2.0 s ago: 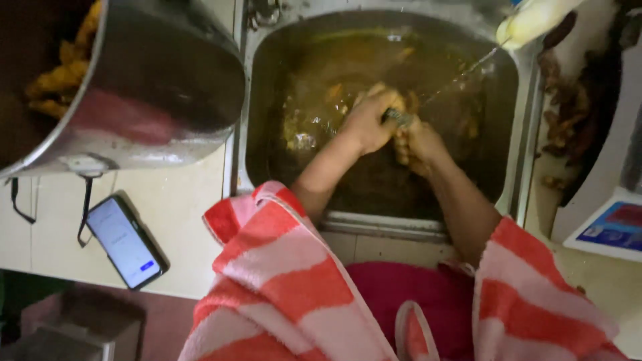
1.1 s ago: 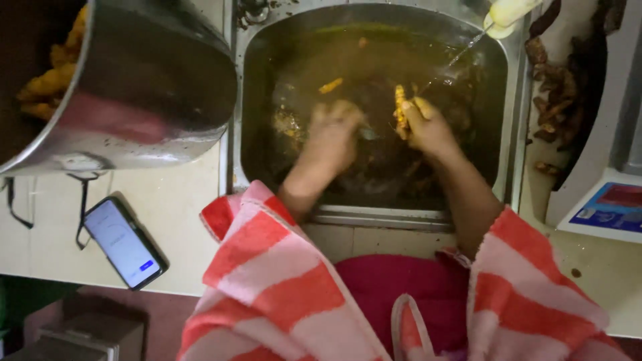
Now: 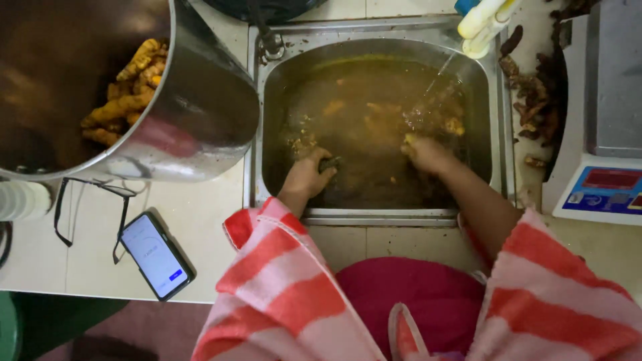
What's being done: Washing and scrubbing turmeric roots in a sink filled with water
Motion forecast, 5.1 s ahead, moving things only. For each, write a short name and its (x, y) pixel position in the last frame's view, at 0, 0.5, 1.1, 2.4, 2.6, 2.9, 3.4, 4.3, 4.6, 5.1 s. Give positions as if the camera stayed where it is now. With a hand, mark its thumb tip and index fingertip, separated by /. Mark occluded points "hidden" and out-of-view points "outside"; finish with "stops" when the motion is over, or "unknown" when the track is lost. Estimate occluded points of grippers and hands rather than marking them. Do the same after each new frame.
steel wool scrubber: (328, 163) (376, 132) (403, 136) (391, 131) (369, 124) (345, 117) (398, 140) (401, 141) hidden hidden
long turmeric root: (410, 140) (416, 138) (411, 149) (396, 140) (395, 134) (391, 136) (409, 147) (405, 153) (405, 133) (406, 134)
left hand: (332, 167)/(329, 155) (385, 139)/(387, 128) (404, 141)/(410, 133) (389, 135)/(391, 123) (373, 130)/(368, 120) (349, 125)/(345, 115) (390, 139)/(397, 133) (393, 143)/(404, 133) (334, 124)/(344, 111) (414, 155)/(425, 146)
right hand: (407, 145)/(408, 143) (413, 120)/(406, 120) (402, 125)/(394, 115) (426, 117)/(396, 118) (408, 116)/(389, 121) (396, 126)/(385, 121) (401, 133)/(393, 120) (399, 138)/(399, 135) (405, 128)/(397, 116) (408, 120)/(402, 118)

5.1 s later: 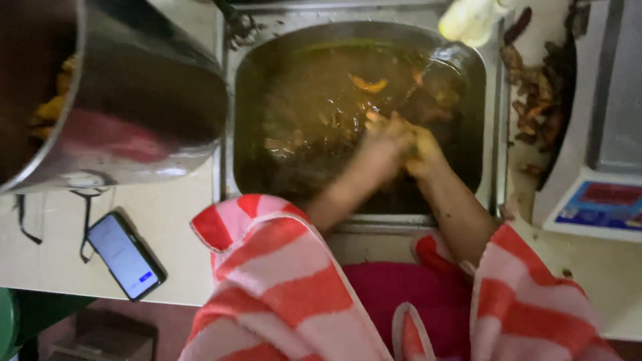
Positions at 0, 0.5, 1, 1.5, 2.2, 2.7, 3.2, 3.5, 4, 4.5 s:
steel wool scrubber: hidden hidden (313, 113) (385, 119) (366, 108) (382, 114) (371, 118) (381, 128) (373, 124) (365, 121)
left hand: (403, 150)/(416, 141) (380, 142)/(387, 139) (324, 131)/(322, 115) (379, 125)/(383, 123) (363, 117)/(367, 103) (378, 117)/(384, 109) (359, 125)/(372, 115) (366, 130)/(378, 120) (322, 126)/(324, 104) (361, 124)/(366, 117)
right hand: (396, 115)/(389, 113) (393, 124)/(388, 118) (387, 121)/(378, 121) (390, 118)/(387, 122) (399, 113)/(390, 120) (386, 123)/(381, 128) (382, 129)/(379, 120) (383, 129)/(383, 118) (380, 132)/(383, 114) (377, 135)/(382, 121)

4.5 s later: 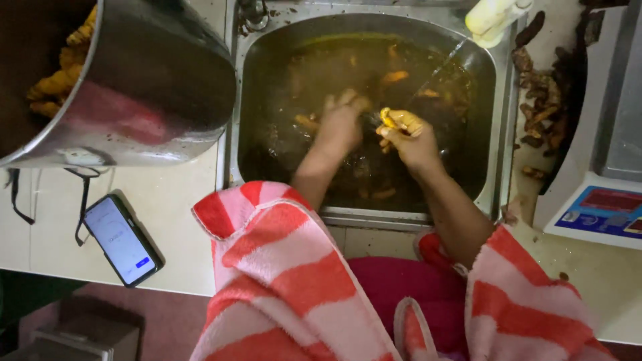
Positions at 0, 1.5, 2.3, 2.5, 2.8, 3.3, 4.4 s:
long turmeric root: (388, 126) (390, 126) (384, 125) (384, 122) (386, 121) (386, 133) (402, 122)
left hand: (364, 120)/(370, 112) (375, 115)/(383, 108) (369, 114)/(375, 100) (362, 119)/(373, 114) (364, 119)/(371, 112) (377, 123)/(381, 113) (378, 121)/(380, 112)
right hand: (380, 131)/(385, 118) (375, 130)/(382, 115) (380, 126)/(382, 112) (375, 132)/(378, 117) (374, 132)/(382, 110) (388, 121)/(385, 118) (406, 111)/(400, 108)

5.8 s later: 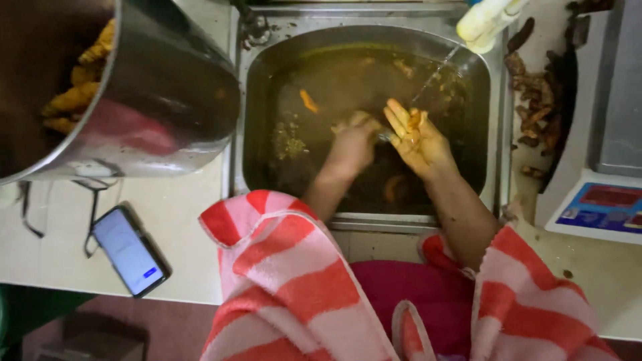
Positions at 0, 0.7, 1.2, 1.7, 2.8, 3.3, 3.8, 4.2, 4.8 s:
steel wool scrubber: (379, 136) (389, 141) (317, 156) (318, 150) (297, 140) (374, 121) (403, 146) (402, 139) (401, 126)
long turmeric root: (414, 124) (400, 127) (385, 136) outside hidden hidden hidden hidden hidden
thick turmeric root: hidden hidden hidden hidden (382, 141) (388, 140) (395, 134) (401, 129) (403, 141)
left hand: (381, 139)/(385, 128) (379, 149)/(390, 133) (310, 167)/(317, 153) (312, 162)/(318, 146) (298, 156)/(297, 139) (367, 129)/(373, 117) (393, 151)/(410, 133) (335, 156)/(339, 142) (389, 125)/(402, 121)
right hand: (421, 115)/(410, 116) (396, 126)/(397, 129) (384, 136)/(388, 129) outside (383, 129)/(371, 126) (390, 124)/(380, 122) (406, 120)/(396, 118) (410, 113)/(398, 105) (412, 104)/(396, 111)

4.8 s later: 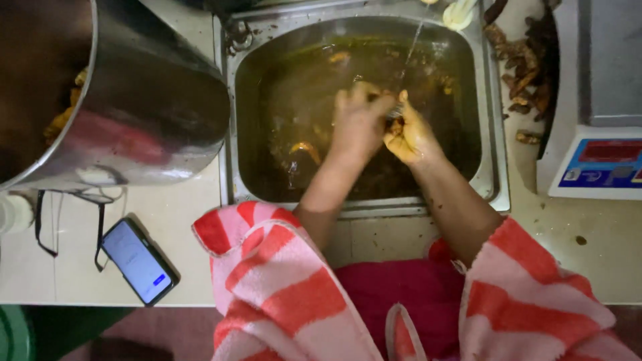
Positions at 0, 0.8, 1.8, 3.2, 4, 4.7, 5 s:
steel wool scrubber: (393, 110) (392, 105) (345, 98) (376, 103) (369, 110) (349, 114) (375, 109)
thick turmeric root: (397, 126) hidden (367, 120) (383, 129) (388, 112) stops
left hand: (381, 111)/(394, 105) (393, 108)/(394, 98) (350, 102)/(346, 96) (370, 107)/(374, 95) (371, 111)/(373, 104) (358, 116)/(354, 106) (377, 114)/(375, 101)
right hand: (402, 88)/(388, 97) (389, 73)/(375, 80) (372, 109)/(367, 110) (378, 107)/(373, 98) (392, 90)/(386, 101) (394, 86)/(387, 102) (381, 108)/(373, 116)

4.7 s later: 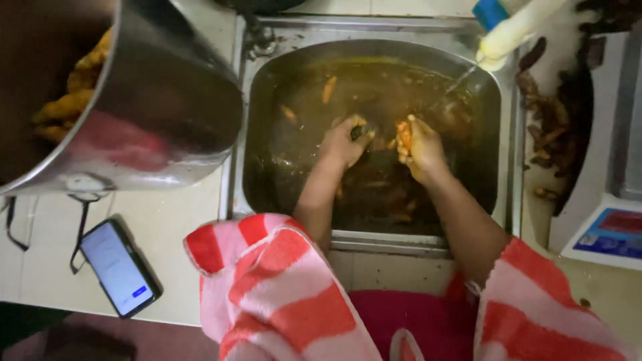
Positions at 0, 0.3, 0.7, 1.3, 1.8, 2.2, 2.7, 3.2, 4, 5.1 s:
steel wool scrubber: (361, 131) (390, 132) (394, 136) (366, 134) (395, 132) (386, 133) (390, 128) (395, 123) (372, 112) (409, 151)
left hand: (370, 136)/(367, 124) (391, 137)/(391, 124) (396, 140)/(396, 131) (368, 140)/(364, 127) (397, 135)/(402, 124) (386, 132)/(392, 123) (348, 123)/(353, 109) (387, 129)/(396, 118) (373, 116)/(368, 105) (410, 146)/(418, 137)
right hand: (412, 111)/(403, 127) (393, 130)/(385, 136) (413, 118)/(404, 130) (423, 111)/(415, 124) (401, 121)/(402, 131) (401, 123)/(409, 133) (422, 103)/(411, 135) (414, 111)/(407, 142) (409, 112)/(397, 120) (412, 115)/(394, 116)

